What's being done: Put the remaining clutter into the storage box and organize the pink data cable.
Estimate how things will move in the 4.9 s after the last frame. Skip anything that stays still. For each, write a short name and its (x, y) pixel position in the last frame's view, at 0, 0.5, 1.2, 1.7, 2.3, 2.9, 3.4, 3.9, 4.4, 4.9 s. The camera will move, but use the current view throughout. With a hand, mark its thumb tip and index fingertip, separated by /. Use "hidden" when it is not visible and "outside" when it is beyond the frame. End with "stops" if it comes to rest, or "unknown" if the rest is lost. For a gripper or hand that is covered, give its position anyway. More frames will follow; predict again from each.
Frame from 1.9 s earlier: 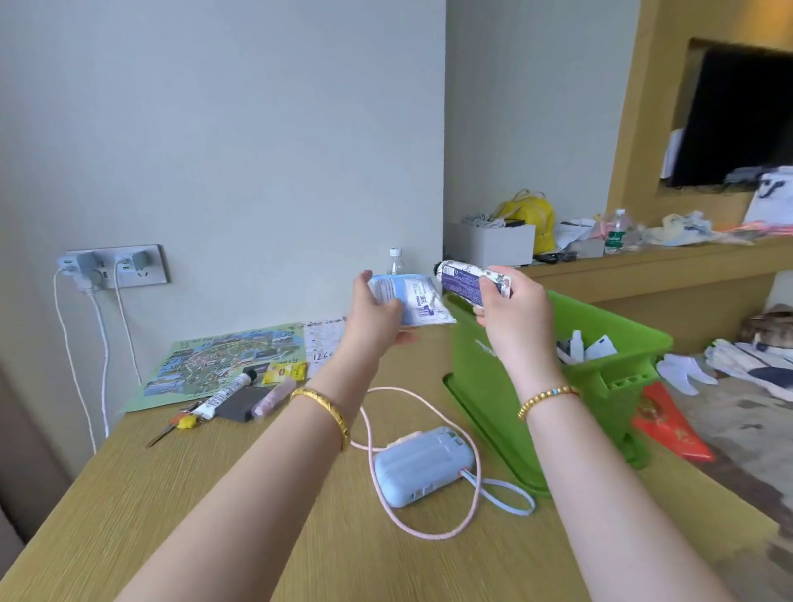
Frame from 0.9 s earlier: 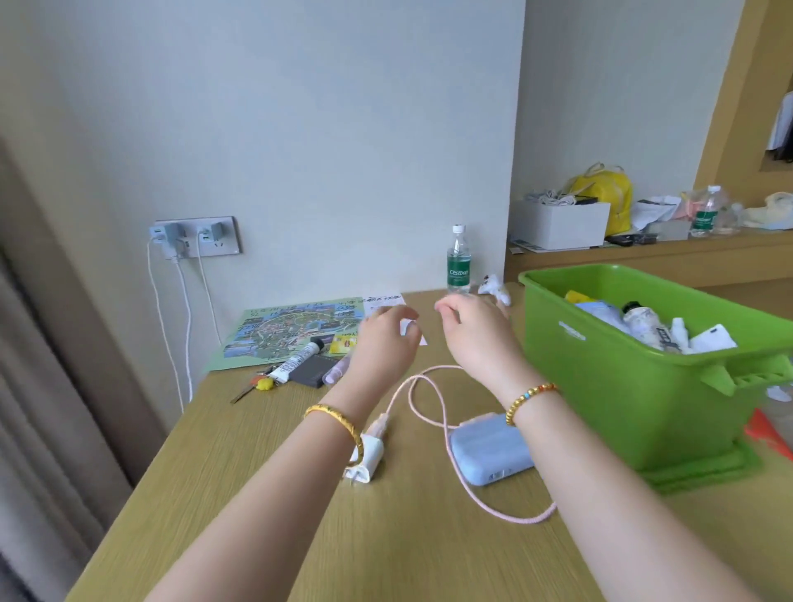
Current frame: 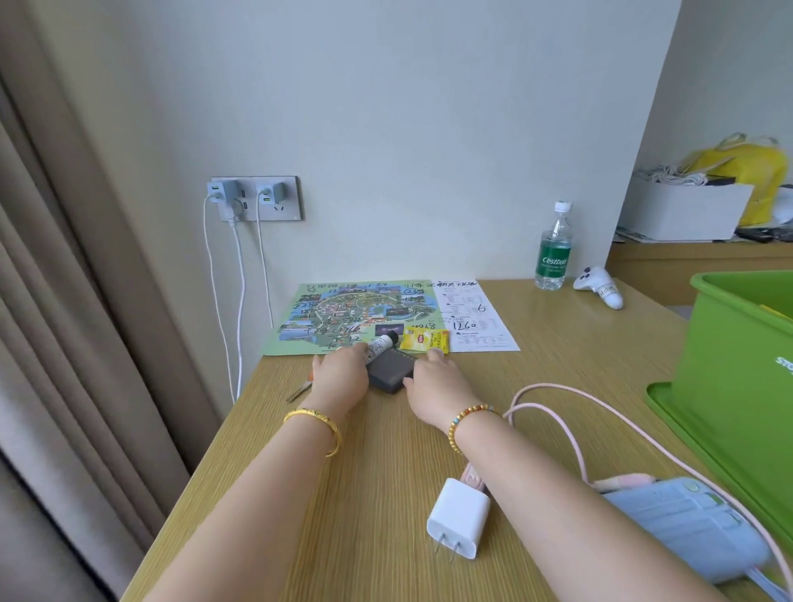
white tube with black cap: (377, 348) (389, 350) (766, 263) outside outside outside outside outside outside hidden
small pink bottle: (440, 355) (451, 344) outside hidden hidden hidden hidden outside hidden hidden
keys with yellow charm: (301, 391) (301, 391) (301, 391) (301, 391) (301, 391) (336, 370) (353, 367) (436, 338) outside hidden
dark gray flat box: (390, 369) (390, 369) (390, 369) (390, 369) (408, 392) (395, 390) (399, 404) (471, 322) outside outside
left hand: (354, 360)/(363, 345) (375, 359)/(360, 357) (792, 293)/outside outside/(762, 286) (354, 392)/(349, 360) (329, 377)/(324, 391) (344, 390)/(346, 368) (421, 326)/(428, 328) outside (722, 297)/(700, 279)
right hand: (413, 378)/(418, 378) (458, 361)/(457, 347) outside outside (434, 405)/(417, 373) (386, 388)/(402, 393) (399, 413)/(420, 390) (457, 323)/(476, 316) outside outside

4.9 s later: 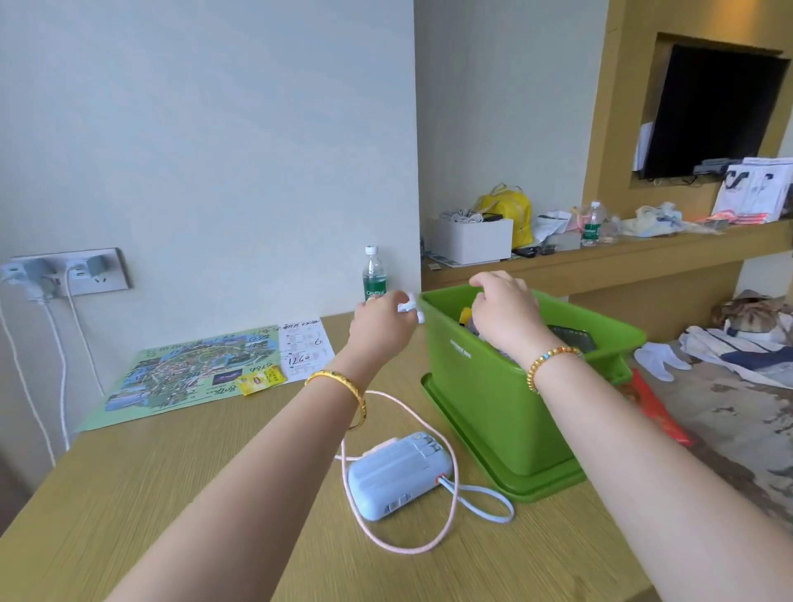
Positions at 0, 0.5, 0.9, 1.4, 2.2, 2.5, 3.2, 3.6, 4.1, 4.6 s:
yellow tea bag packet: (260, 380) (260, 380) (260, 378) (298, 342) (454, 313) (488, 337) (488, 337) (488, 337) hidden hidden
white charger plug: (252, 514) (252, 514) (252, 514) (252, 514) hidden hidden (262, 524) (240, 528) (207, 534) (206, 532)
pink data cable: (455, 478) (455, 478) (455, 478) (455, 478) (455, 478) (447, 468) (334, 524) (314, 521) (298, 516) (295, 514)
left hand: (407, 309)/(404, 299) (246, 399)/(247, 377) (248, 393)/(258, 386) (268, 383)/(270, 368) (353, 447)/(383, 436) (325, 463)/(350, 450) (274, 457)/(282, 451) (268, 449)/(265, 467) (258, 425)/(271, 438) (252, 416)/(273, 419)
right hand: (488, 297)/(471, 281) (310, 377)/(301, 369) (282, 379)/(277, 384) (313, 336)/(315, 342) (484, 334)/(479, 337) (422, 329)/(395, 315) (350, 445)/(371, 451) (315, 399)/(332, 430) (268, 433)/(269, 437) (253, 454)/(262, 483)

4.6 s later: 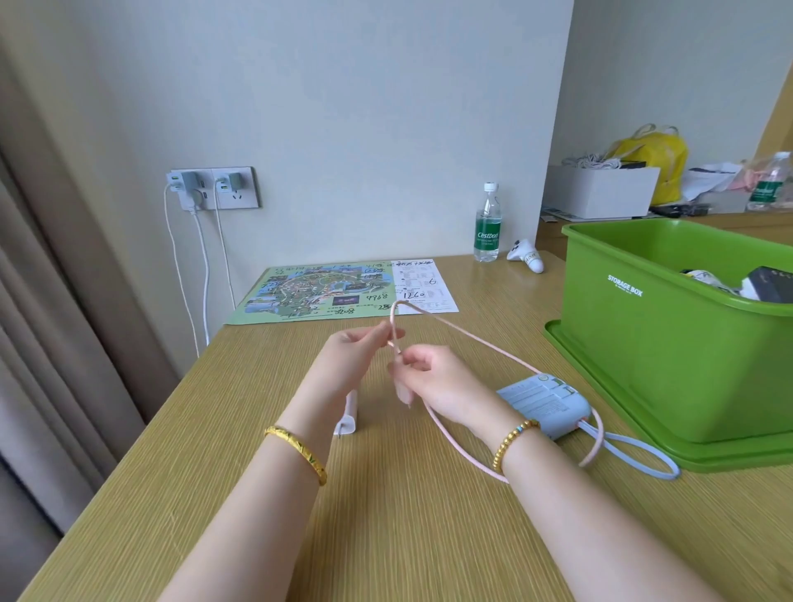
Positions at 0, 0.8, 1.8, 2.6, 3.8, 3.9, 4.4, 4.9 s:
white charger plug: (347, 418) hidden (378, 359) (404, 374) (390, 354) (380, 353) (407, 364) (406, 369)
pink data cable: (436, 420) (438, 390) (432, 332) (519, 341) (422, 353) (421, 350) (423, 354) (411, 357)
left hand: (389, 322)/(406, 330) (385, 332)/(378, 339) (386, 319)/(393, 334) (434, 379)/(412, 373) (395, 316)/(402, 327) (390, 318)/(391, 329) (415, 373)/(405, 353) (423, 358)/(405, 385)
right hand: (389, 358)/(396, 387) (438, 340)/(421, 325) (444, 345)/(431, 353) (410, 362)/(413, 376) (420, 350)/(415, 364) (427, 347)/(422, 359) (419, 357)/(411, 377) (404, 357)/(397, 369)

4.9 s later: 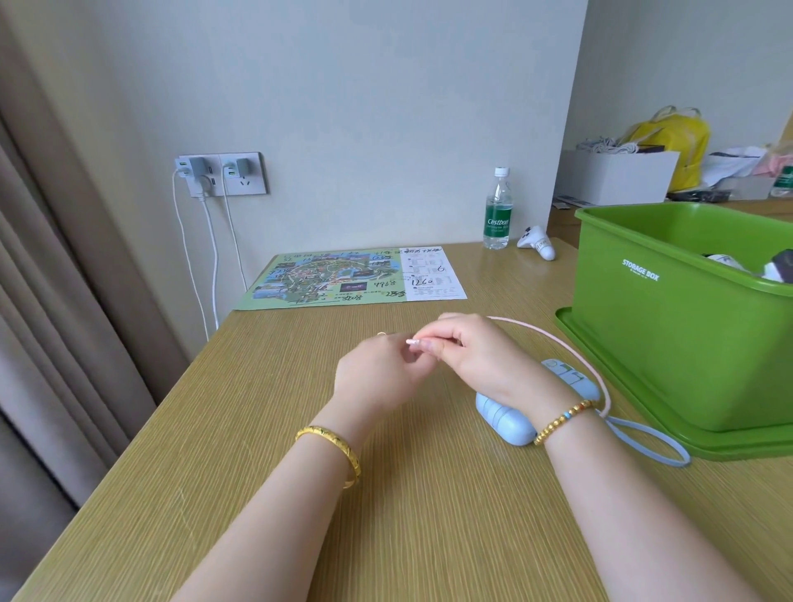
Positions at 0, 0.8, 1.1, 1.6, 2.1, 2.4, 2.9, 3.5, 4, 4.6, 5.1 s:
white charger plug: (413, 354) (411, 362) (397, 354) (407, 368) (404, 355) (410, 354) hidden hidden (377, 401) (350, 338) (373, 353)
pink data cable: (419, 343) (440, 328) (421, 342) (423, 337) (420, 345) (437, 347) (394, 430) (391, 400) (458, 379) (402, 353) (419, 341)
left hand: (431, 343)/(412, 370) (415, 327)/(428, 350) (391, 317)/(412, 318) (404, 328)/(411, 344) (435, 363)/(414, 357) (434, 345)/(421, 357) (384, 312)/(371, 329) (382, 334)/(384, 323) (430, 375)/(433, 394) (345, 295)/(357, 304) (372, 313)/(381, 321)
right hand: (411, 341)/(404, 353) (452, 317)/(453, 334) (429, 355)/(424, 363) (425, 345)/(413, 351) (415, 344)/(405, 348) (423, 333)/(429, 339) (392, 377)/(388, 394) (387, 364)/(393, 370) (450, 312)/(448, 318) (409, 385)/(396, 366) (423, 329)/(417, 347)

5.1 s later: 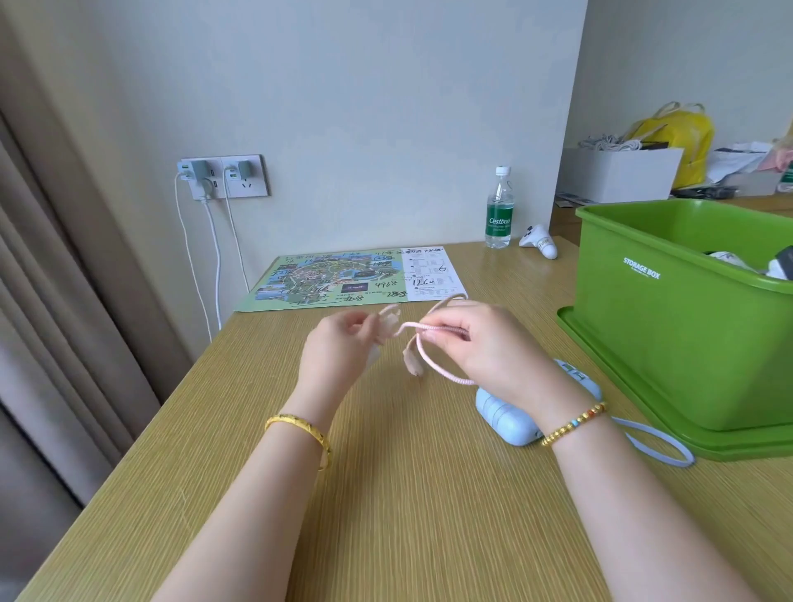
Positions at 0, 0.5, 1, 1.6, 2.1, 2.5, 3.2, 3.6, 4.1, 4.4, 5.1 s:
white charger plug: (373, 354) (398, 370) (400, 364) (403, 357) (386, 360) (372, 362) (374, 358) (367, 345) (402, 364) (413, 374) (413, 351)
pink data cable: (419, 341) (415, 354) (382, 359) (376, 365) (415, 276) (436, 299) (414, 319) (395, 345) (428, 356) (426, 332) (428, 319)
left hand: (372, 313)/(380, 321) (410, 332)/(396, 337) (386, 305)/(396, 316) (411, 311)/(412, 325) (406, 329)/(388, 332) (399, 305)/(409, 313) (391, 306)/(405, 320) (359, 310)/(376, 313) (402, 319)/(392, 308) (437, 337)/(439, 326) (413, 313)/(398, 311)
right hand: (422, 329)/(416, 347) (409, 347)/(407, 354) (416, 322)/(421, 345) (418, 332)/(409, 351) (478, 264)/(472, 292) (510, 295)/(500, 323) (430, 319)/(407, 314) (399, 361)/(395, 365) (416, 338)/(404, 310) (429, 318)/(427, 319) (433, 315)/(428, 313)

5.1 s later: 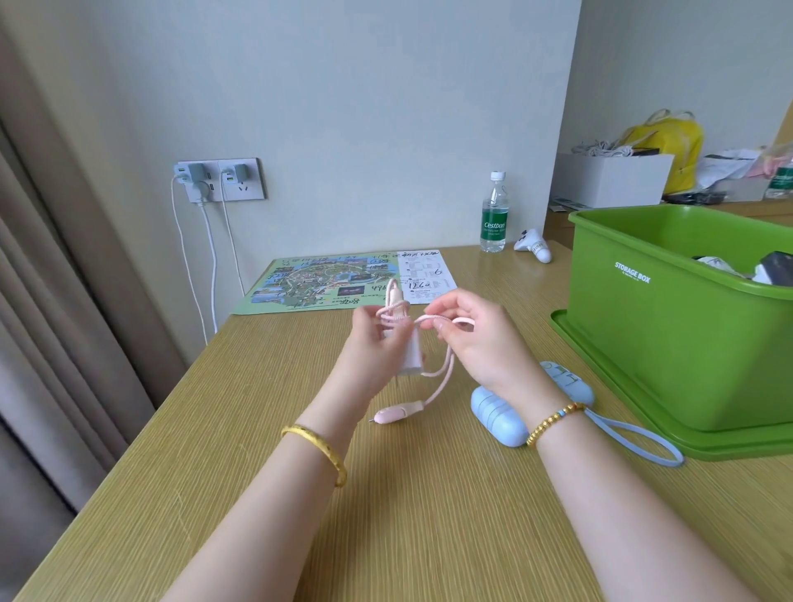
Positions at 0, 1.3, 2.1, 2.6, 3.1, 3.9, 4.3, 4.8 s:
white charger plug: (409, 354) (372, 338) (415, 356) (392, 354) (370, 353) (380, 381) (384, 394) (348, 351)
pink data cable: (424, 321) (393, 300) (429, 326) (410, 330) (399, 316) (429, 348) (423, 329) (371, 314)
left hand: (409, 316)/(394, 314) (372, 296)/(383, 272) (441, 359)/(414, 364) (413, 346)/(383, 358) (364, 302)/(385, 281) (427, 347)/(411, 347) (409, 345)/(416, 365) (335, 300)/(344, 298)
right hand: (429, 317)/(424, 316) (426, 326)/(407, 325) (431, 321)/(420, 318) (413, 334)/(402, 329) (421, 352)/(402, 334) (418, 349)/(404, 362) (464, 307)/(446, 304) (418, 357)/(398, 362)

